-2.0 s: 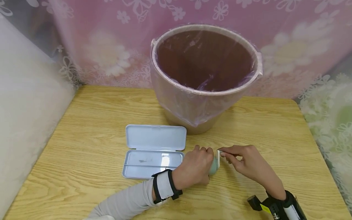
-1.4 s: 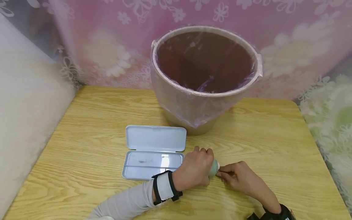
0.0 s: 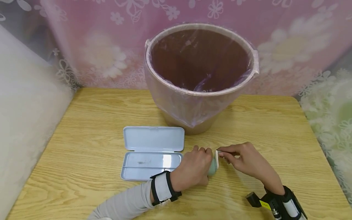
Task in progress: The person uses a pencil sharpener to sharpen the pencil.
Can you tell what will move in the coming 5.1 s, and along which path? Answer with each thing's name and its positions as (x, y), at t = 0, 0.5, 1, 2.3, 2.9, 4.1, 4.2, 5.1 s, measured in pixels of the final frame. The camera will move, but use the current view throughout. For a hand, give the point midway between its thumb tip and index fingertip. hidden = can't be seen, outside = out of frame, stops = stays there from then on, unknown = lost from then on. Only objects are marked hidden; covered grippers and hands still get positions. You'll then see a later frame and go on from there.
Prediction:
right hand: (221, 154) (217, 173) (223, 180) (217, 152) (220, 181) (220, 157) (219, 155) (224, 182)

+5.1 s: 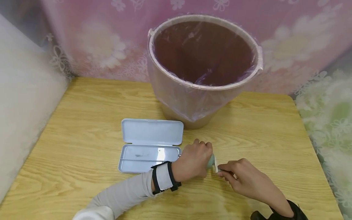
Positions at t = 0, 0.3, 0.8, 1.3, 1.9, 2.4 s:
right hand: (222, 176) (220, 163) (216, 149) (215, 168) (220, 172) (216, 149)

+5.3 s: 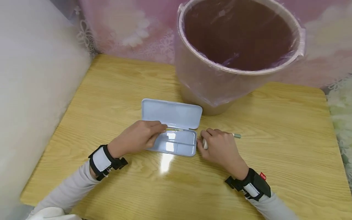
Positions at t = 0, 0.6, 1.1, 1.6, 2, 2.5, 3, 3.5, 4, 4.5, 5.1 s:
green hand-crank pencil sharpener: (215, 143) (214, 142) (213, 142) (213, 142) (213, 142) (213, 142) (216, 144) (216, 144) (216, 143) (210, 152) (203, 156)
short yellow pencil: (170, 130) (171, 111) (177, 140) (173, 132) (168, 135) (167, 135) (153, 121) stops
light blue pencil case: (170, 127) (170, 127) (170, 127) (170, 127) (170, 127) (170, 127) (169, 127) (153, 118) stops
left hand: (165, 131) (172, 119) (184, 140) (172, 134) (165, 136) (164, 135) (157, 150) (143, 143) (160, 142) (200, 141) (204, 155)
right hand: (202, 139) (202, 143) (201, 143) (201, 143) (201, 143) (198, 140) (186, 156) (173, 145) (211, 141) (210, 153) (214, 156)

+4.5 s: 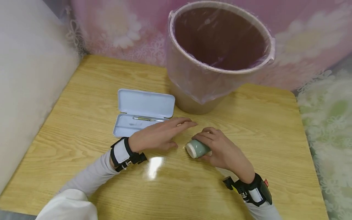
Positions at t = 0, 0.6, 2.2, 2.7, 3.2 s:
green hand-crank pencil sharpener: (199, 147) (192, 152) (172, 133) (167, 138) (168, 142)
translucent shavings drawer: hidden hidden (207, 135) (222, 90) (244, 27)
left hand: (189, 137) (193, 150) (177, 135) (171, 139) (171, 144)
right hand: (198, 148) (202, 151) (213, 137) unknown

